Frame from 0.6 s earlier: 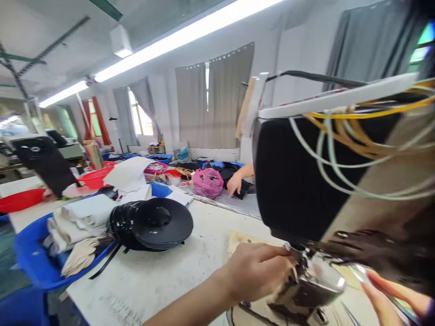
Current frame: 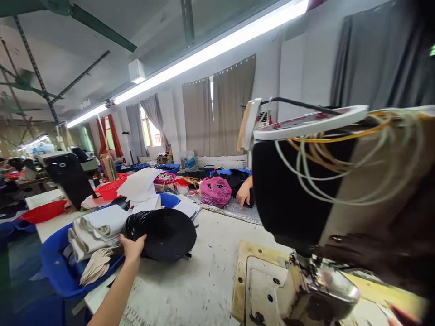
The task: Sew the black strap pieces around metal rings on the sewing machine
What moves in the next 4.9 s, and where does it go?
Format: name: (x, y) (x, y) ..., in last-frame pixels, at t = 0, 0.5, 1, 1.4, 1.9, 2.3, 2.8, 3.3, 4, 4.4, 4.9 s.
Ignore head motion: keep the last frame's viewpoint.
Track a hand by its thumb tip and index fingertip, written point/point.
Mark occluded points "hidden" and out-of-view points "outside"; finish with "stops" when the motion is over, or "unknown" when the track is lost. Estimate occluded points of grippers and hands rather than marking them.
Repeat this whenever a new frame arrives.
black strap piece with metal ring: hidden hidden outside outside outside outside outside outside (331, 289) (326, 280) (321, 280)

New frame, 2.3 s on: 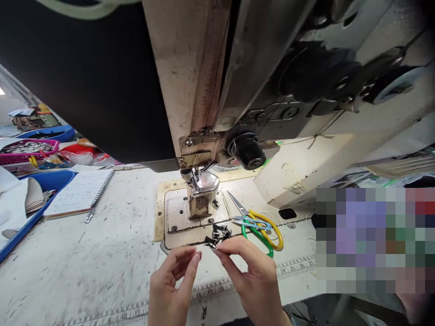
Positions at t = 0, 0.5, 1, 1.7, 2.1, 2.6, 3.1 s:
black strap piece with metal ring: (211, 244) (206, 250) (207, 251) (198, 188) (198, 183) stops
left hand: (203, 259)/(203, 254) (205, 250)/(205, 247) (208, 256)/(212, 252) (200, 187)/(193, 197) (197, 183)/(187, 185) (196, 186)/(185, 188) (196, 181)/(192, 184)
right hand: (219, 251)/(214, 254) (217, 256)/(208, 246) (210, 248)/(207, 253) (206, 192)/(202, 194) (217, 193)/(203, 191) (215, 191)/(203, 193) (219, 192)/(203, 190)

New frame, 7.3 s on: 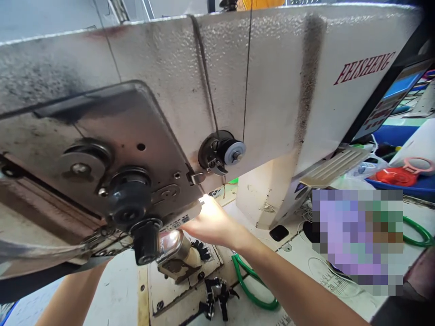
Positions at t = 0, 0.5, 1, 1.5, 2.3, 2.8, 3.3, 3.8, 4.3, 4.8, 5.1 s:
light blue thread snips: hidden (217, 211) (265, 256) stops
black strap piece with metal ring: hidden hidden hidden outside outside outside outside (155, 292) (158, 251) (157, 250) (151, 249)

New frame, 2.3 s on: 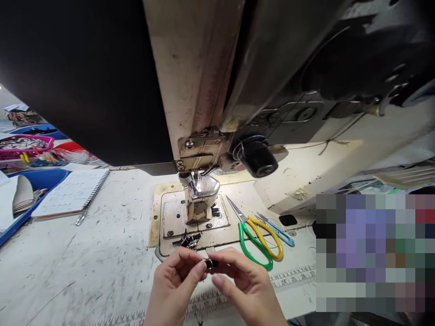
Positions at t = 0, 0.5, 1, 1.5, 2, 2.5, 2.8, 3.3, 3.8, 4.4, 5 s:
black strap piece with metal ring: (209, 264) (208, 262) (207, 262) (199, 217) (196, 190) (196, 189) (192, 186) hidden hidden hidden hidden
black strap piece with metal ring: hidden hidden hidden hidden hidden hidden hidden (184, 243) (186, 248) (193, 257) (199, 250)
left hand: (210, 260)/(203, 264) (215, 264)/(210, 264) (213, 261)/(208, 267) (206, 219)/(196, 226) (190, 185)/(185, 189) (192, 185)/(189, 188) (194, 181)/(188, 186) (178, 241)/(182, 244) (184, 254)/(186, 262) (197, 256)/(201, 246) (201, 247)/(198, 250)
right hand: (216, 274)/(211, 257) (210, 260)/(208, 266) (208, 262)/(207, 264) (199, 210)/(201, 224) (216, 200)/(196, 191) (214, 199)/(197, 191) (237, 202)/(221, 197) (197, 244)/(186, 244) (182, 258)/(181, 242) (196, 247)/(195, 248) (200, 248)/(197, 253)

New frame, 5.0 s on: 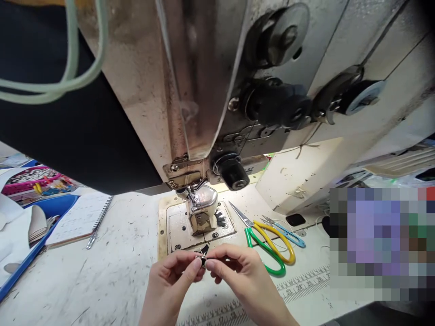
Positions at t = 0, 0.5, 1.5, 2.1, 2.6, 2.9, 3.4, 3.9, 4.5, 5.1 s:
black strap piece with metal ring: (203, 262) (199, 239) (194, 201) (192, 198) (189, 199) hidden hidden hidden hidden hidden
black strap piece with metal ring: hidden hidden hidden hidden (200, 254) (203, 259) (200, 259) (207, 261) (205, 268) (205, 266)
left hand: (205, 258)/(203, 262) (204, 238)/(199, 246) (191, 197)/(184, 202) (191, 192)/(190, 196) (190, 191)/(188, 197) (182, 224)/(180, 239) (201, 261)/(203, 261) (207, 270)/(203, 264) (204, 264)/(207, 265) (208, 266)/(209, 270)
right hand: (204, 260)/(202, 265) (200, 235)/(201, 245) (219, 209)/(197, 206) (220, 205)/(196, 198) (210, 252)/(200, 252) (210, 257)/(206, 262) (208, 263)/(205, 268) (209, 271)/(204, 254) (208, 262)/(205, 263) (205, 266)/(203, 264)

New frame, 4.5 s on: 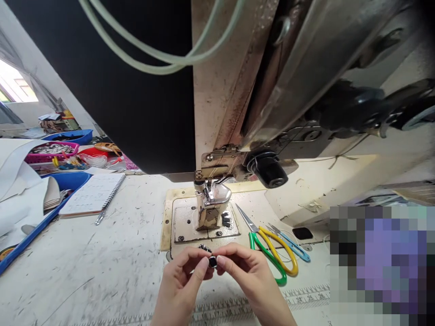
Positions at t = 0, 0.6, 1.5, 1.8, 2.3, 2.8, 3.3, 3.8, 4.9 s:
black strap piece with metal ring: (213, 262) (212, 260) (211, 233) (213, 200) (209, 194) (209, 194) (208, 195) hidden hidden
left hand: (213, 257)/(215, 259) (216, 260)/(216, 264) (216, 236)/(211, 241) (212, 195)/(204, 202) (207, 192)/(202, 193) (210, 185)/(207, 192) (207, 186)/(203, 193) (214, 271)/(216, 252) (212, 250)/(208, 254)
right hand: (216, 257)/(212, 257) (213, 259)/(209, 257) (214, 231)/(214, 241) (220, 203)/(216, 204) (234, 206)/(213, 195) (238, 208)/(215, 195) (216, 255)/(206, 247) (219, 258)/(213, 264) (211, 264)/(207, 257)

